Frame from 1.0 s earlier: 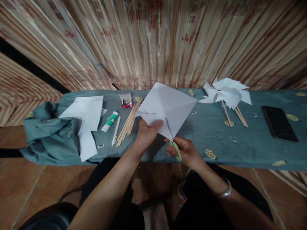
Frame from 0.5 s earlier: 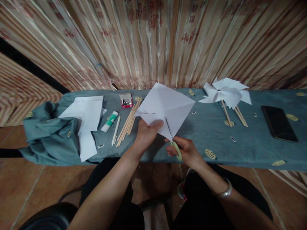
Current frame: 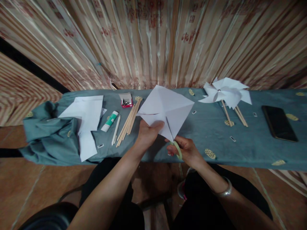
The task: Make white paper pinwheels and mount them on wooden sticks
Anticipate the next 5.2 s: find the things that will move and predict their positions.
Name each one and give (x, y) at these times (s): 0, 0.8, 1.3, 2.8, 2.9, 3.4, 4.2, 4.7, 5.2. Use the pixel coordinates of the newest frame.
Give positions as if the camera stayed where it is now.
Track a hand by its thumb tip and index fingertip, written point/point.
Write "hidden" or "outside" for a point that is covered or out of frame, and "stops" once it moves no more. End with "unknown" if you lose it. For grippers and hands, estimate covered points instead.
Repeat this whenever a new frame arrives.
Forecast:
white paper square with diagonal slits: (164, 111) (164, 111) (158, 107) (173, 116) (171, 116) (151, 99) (161, 104) stops
green-handled scissors: (173, 141) (174, 141) (174, 144) (202, 118) (199, 118) (183, 140) (180, 142) stops
left hand: (164, 122)/(161, 119) (164, 123)/(162, 120) (157, 117)/(154, 111) (172, 121)/(170, 115) (167, 117)/(166, 113) (143, 103)/(142, 96) (152, 107)/(153, 101) stops
right hand: (165, 147)/(164, 143) (164, 147)/(165, 144) (166, 153)/(167, 147) (188, 119)/(190, 117) (186, 119)/(188, 118) (185, 145)/(173, 141) (178, 151)/(170, 145) (178, 151)/(170, 145) (176, 152)/(171, 146)

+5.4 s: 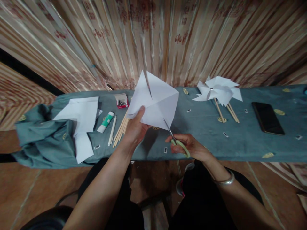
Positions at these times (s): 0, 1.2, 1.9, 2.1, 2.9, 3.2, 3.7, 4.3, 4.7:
white paper square with diagonal slits: (154, 103) (157, 105) (160, 107) (160, 107) (161, 109) stops
left hand: (145, 106)/(145, 100) (147, 109)/(150, 103) (151, 110)/(153, 107) (150, 110)/(153, 107) (154, 112)/(155, 111) (154, 111)/(156, 112) (154, 113)/(156, 112) (155, 112)/(156, 112) (153, 111)/(154, 110)

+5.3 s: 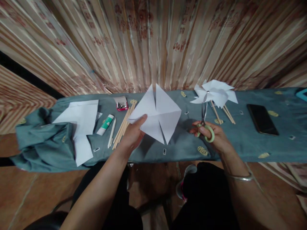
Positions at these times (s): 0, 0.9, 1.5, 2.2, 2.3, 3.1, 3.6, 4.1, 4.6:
white paper square with diagonal slits: (156, 114) (168, 119) (159, 115) (149, 106) (151, 107) (153, 108) stops
green-handled scissors: (203, 124) (192, 123) (182, 121) (172, 141) stops
left hand: (149, 115)/(148, 107) (150, 112)/(165, 114) (165, 123)/(156, 112) (155, 115)/(145, 103) (156, 116)/(146, 103) (158, 117)/(149, 105) (158, 118)/(148, 105) (156, 119)/(149, 109) (156, 119)/(150, 109)
right hand: (197, 128)/(193, 126) (179, 127)/(183, 122) (170, 124)/(173, 121) (168, 148)/(165, 149) stops

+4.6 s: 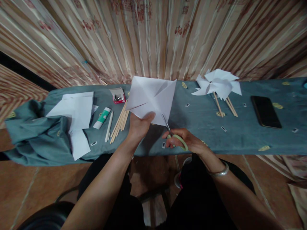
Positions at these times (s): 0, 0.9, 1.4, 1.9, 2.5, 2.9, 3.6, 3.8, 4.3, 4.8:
white paper square with diagonal slits: (152, 100) (149, 99) (153, 102) (152, 102) (155, 104) (158, 105) (159, 106) (159, 107) (158, 107) (153, 111)
green-handled scissors: (171, 134) (170, 133) (170, 133) (170, 132) (170, 132) (171, 132) (171, 131) (171, 131) (171, 133) (192, 127)
left hand: (155, 112)/(148, 101) (152, 111)/(144, 99) (155, 114)/(149, 105) (155, 114)/(149, 105) (157, 116)/(151, 105) (158, 118)/(153, 108) (160, 120)/(154, 109) (160, 120)/(154, 109) (158, 119)/(152, 108) (157, 120)/(151, 109)
right hand: (166, 141)/(165, 142) (164, 144)/(164, 140) (164, 143)/(164, 140) (164, 142)/(164, 139) (164, 142)/(164, 138) (164, 141)/(164, 139) (165, 140)/(167, 141) (165, 140)/(167, 140) (164, 141)/(165, 141) (186, 134)/(190, 125)

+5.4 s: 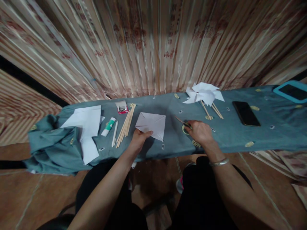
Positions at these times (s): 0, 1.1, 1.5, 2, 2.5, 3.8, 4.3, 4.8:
green and white glue stick: (109, 126) (109, 126) (109, 126) (111, 126) (138, 127) (161, 115) (157, 115) (159, 114)
white glue stick cap: (105, 133) (105, 133) (105, 133) (116, 133) (130, 134) hidden (111, 129) (111, 129)
left hand: (153, 131)/(148, 122) (154, 139)/(155, 130) (154, 139)/(154, 129) (111, 131)/(107, 124) (134, 133)/(135, 127) (115, 125)/(118, 116) (155, 142)/(155, 131) (156, 141)/(155, 131)
right hand: (186, 126)/(187, 125) (165, 122)/(161, 118) (158, 127)/(161, 119) (158, 126)/(160, 118) (147, 127)/(145, 124) (164, 110)/(161, 112) (157, 111)/(157, 114) (159, 108)/(157, 113)

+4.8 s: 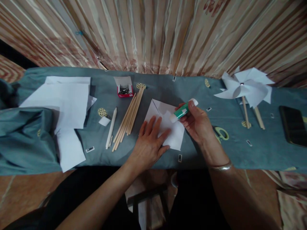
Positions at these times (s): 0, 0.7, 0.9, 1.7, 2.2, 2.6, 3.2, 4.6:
green and white glue stick: (184, 111) (179, 114) (178, 114) (173, 113) (172, 113) (170, 114) (168, 114) (168, 120)
right hand: (189, 101)/(181, 107) (178, 108)/(177, 111) (176, 108)/(176, 110) (166, 112)/(169, 111) (165, 113)/(168, 111) (163, 115)/(166, 112) (160, 118)/(163, 115) (160, 125)/(162, 121)

